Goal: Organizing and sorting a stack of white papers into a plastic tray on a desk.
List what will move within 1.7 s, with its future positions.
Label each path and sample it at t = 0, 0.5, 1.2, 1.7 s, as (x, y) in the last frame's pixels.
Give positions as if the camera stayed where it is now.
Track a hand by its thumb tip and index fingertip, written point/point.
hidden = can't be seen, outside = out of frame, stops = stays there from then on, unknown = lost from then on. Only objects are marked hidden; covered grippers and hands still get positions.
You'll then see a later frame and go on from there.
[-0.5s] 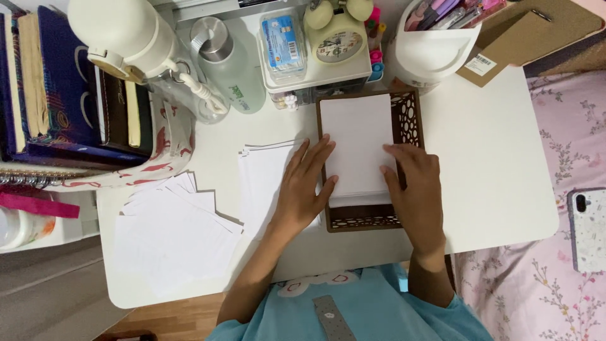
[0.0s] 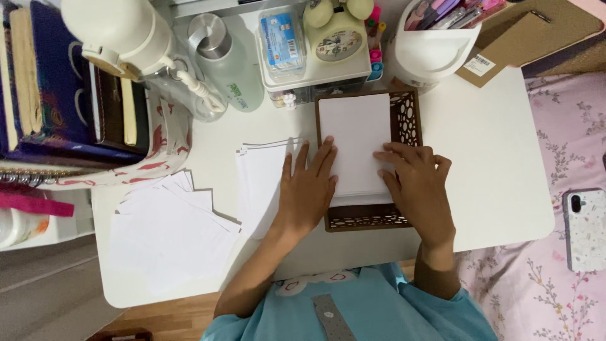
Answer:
neat stack of white papers: (265, 186) (265, 186) (268, 195) (238, 193)
left hand: (333, 178)/(332, 149) (258, 202)/(236, 188) (276, 207)/(245, 187) (246, 205)/(241, 184)
right hand: (380, 173)/(378, 157) (348, 182)/(346, 161) (338, 180)/(337, 161) (332, 186)/(332, 164)

